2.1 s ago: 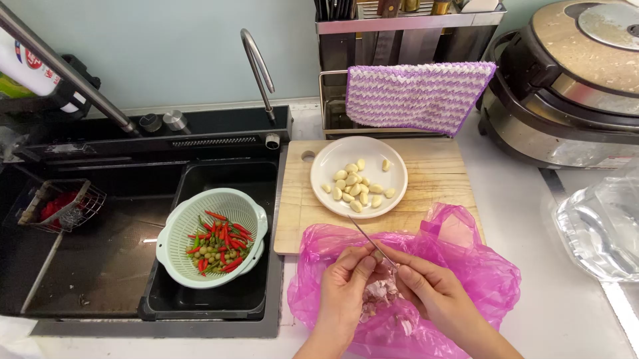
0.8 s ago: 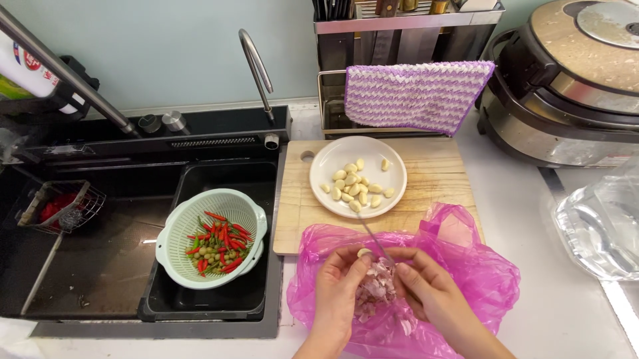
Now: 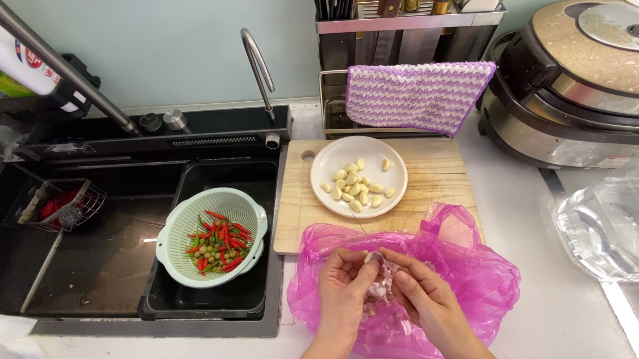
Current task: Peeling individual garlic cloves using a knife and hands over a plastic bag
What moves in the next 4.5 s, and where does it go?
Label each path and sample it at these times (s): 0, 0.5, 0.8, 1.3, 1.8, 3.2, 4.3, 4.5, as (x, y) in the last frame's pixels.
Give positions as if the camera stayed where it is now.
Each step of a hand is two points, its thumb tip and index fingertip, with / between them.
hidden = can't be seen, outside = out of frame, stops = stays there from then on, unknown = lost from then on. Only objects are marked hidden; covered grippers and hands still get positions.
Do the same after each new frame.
small paring knife: (390, 267) (393, 263) (405, 264) (391, 265) (391, 270) (399, 259) (394, 268) (395, 268)
left hand: (378, 261)/(366, 263) (381, 269)/(376, 261) (375, 273)/(359, 236) (388, 272)/(377, 255) (383, 263)/(378, 251) (384, 261)/(382, 247) (380, 271)/(377, 250) (379, 266)/(379, 250)
right hand: (398, 274)/(382, 252) (398, 265)/(388, 261) (410, 259)/(403, 280) (397, 269)/(380, 250) (399, 277)/(382, 251) (406, 264)/(392, 246) (400, 274)/(383, 255) (401, 273)/(384, 255)

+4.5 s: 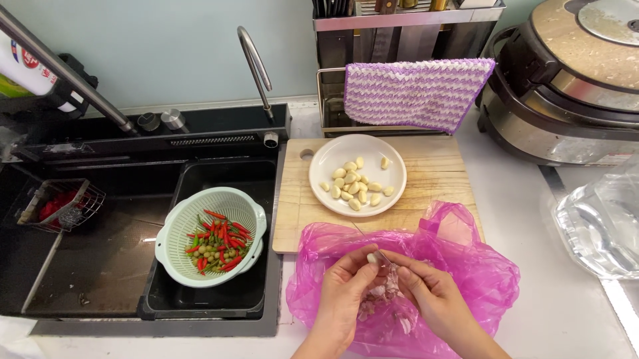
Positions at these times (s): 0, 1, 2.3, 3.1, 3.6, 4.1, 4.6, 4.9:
left hand: (377, 264)/(377, 249) (370, 262)/(367, 246) (374, 260)/(378, 253) (379, 261)/(380, 254) (379, 275)/(373, 251) (376, 276)/(362, 234) (381, 270)/(359, 234) (377, 275)/(357, 236)
right hand: (399, 271)/(383, 253) (405, 267)/(404, 288) (400, 274)/(380, 250) (401, 275)/(382, 253) (406, 267)/(389, 251) (396, 281)/(377, 257) (396, 277)/(377, 258) (403, 269)/(384, 251)

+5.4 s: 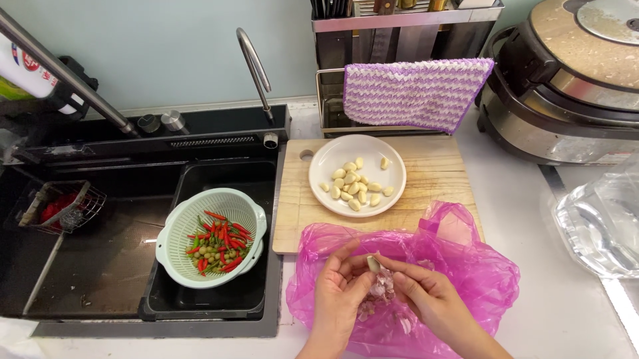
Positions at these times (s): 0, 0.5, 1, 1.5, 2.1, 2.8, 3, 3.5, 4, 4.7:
small paring knife: (390, 273) (388, 271) (391, 268) (413, 260) (414, 262) (402, 275) (407, 273) (388, 263) (385, 276) (387, 255)
plump garlic clove: (372, 264) (372, 261) (374, 261) (341, 186) hidden hidden hidden hidden hidden hidden
small purplish garlic clove: hidden hidden hidden hidden hidden (370, 267) (369, 263) (354, 264) (367, 263) (376, 253)
left hand: (375, 276)/(359, 242) (374, 271)/(359, 242) (383, 271)/(364, 240) (351, 197)/(346, 175) (349, 275)/(343, 262) (365, 271)/(364, 260) (359, 266)/(360, 253) (354, 264)/(351, 254) (365, 259)/(369, 256) (379, 251)/(378, 253)
right hand: (394, 278)/(376, 258) (395, 277)/(375, 255) (395, 273)/(380, 253) (418, 262)/(397, 265) (385, 265)/(397, 284) (374, 281)/(370, 259) (378, 275)/(374, 259) (395, 269)/(379, 247) (387, 283)/(377, 253) (394, 263)/(386, 248)

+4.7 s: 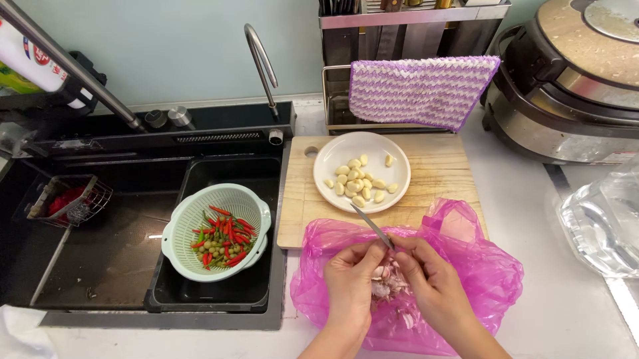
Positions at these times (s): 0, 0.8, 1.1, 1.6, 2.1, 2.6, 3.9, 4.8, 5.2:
small paring knife: (392, 248) (402, 241) (400, 250) (393, 252) (394, 256) (392, 262) (395, 262) (400, 262) (395, 263)
small purplish garlic clove: (381, 246) (391, 235) (384, 237) (384, 248) (376, 249) (378, 252) stops
left hand: (385, 244)/(384, 246) (392, 238)/(389, 232) (385, 242)/(382, 228) (385, 253)/(384, 238) (376, 254)/(379, 240) (382, 259)/(378, 237) (384, 263)/(379, 245) stops
right hand: (400, 256)/(391, 242) (407, 238)/(403, 244) (404, 245)/(403, 254) (400, 255)/(391, 252) (402, 262)/(399, 263) (398, 267)/(381, 249) (399, 266)/(380, 251) (407, 263)/(386, 244) (399, 270)/(382, 249)

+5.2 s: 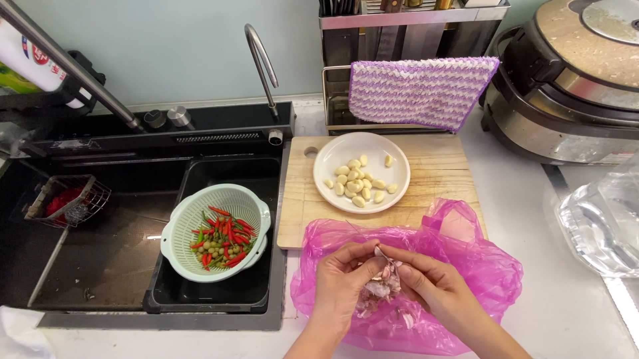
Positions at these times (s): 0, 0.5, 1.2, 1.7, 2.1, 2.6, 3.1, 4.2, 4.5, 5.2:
small paring knife: (395, 263) (395, 259) (399, 266) (409, 249) (388, 264) (389, 263) (390, 259) (396, 257) (390, 257) (395, 255)
left hand: (387, 261)/(380, 243) (390, 258)/(383, 244) (387, 265)/(377, 255) (379, 259)/(373, 242) (378, 260)/(374, 244) (380, 262)/(371, 246) (379, 258)/(375, 245) stops
right hand: (400, 270)/(383, 249) (400, 261)/(381, 252) (405, 264)/(382, 254) (416, 253)/(400, 238) (392, 269)/(376, 246) (398, 267)/(377, 246) (398, 263)/(381, 246) (397, 262)/(379, 242) (395, 263)/(381, 243) (403, 260)/(396, 257)

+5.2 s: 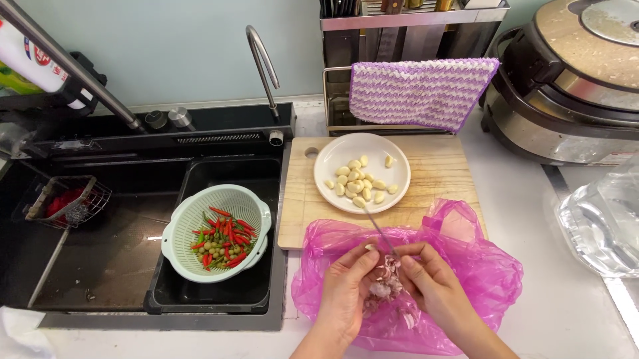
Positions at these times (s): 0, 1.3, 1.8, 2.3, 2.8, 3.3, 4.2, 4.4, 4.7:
small paring knife: (395, 255) (394, 258) (394, 261) (396, 258) (398, 259) (390, 268) (409, 252) stops
small purplish garlic clove: (370, 248) (376, 248) (381, 250) (379, 248) (365, 250) (371, 254) (382, 254) (379, 257) (356, 234)
left hand: (379, 256)/(375, 244) (382, 254)/(378, 243) (385, 256)/(381, 244) (385, 256)/(382, 243) (369, 253)/(371, 247) (371, 257)/(379, 256) (387, 263)/(381, 247) (384, 266)/(378, 251) (360, 242)/(360, 236)
right hand: (404, 260)/(396, 257) (399, 263)/(383, 246) (402, 266)/(384, 243) (402, 265)/(386, 246) (405, 262)/(398, 259) (398, 272)/(377, 247) (412, 259)/(392, 239) (417, 257)/(396, 239) (418, 254)/(399, 248)

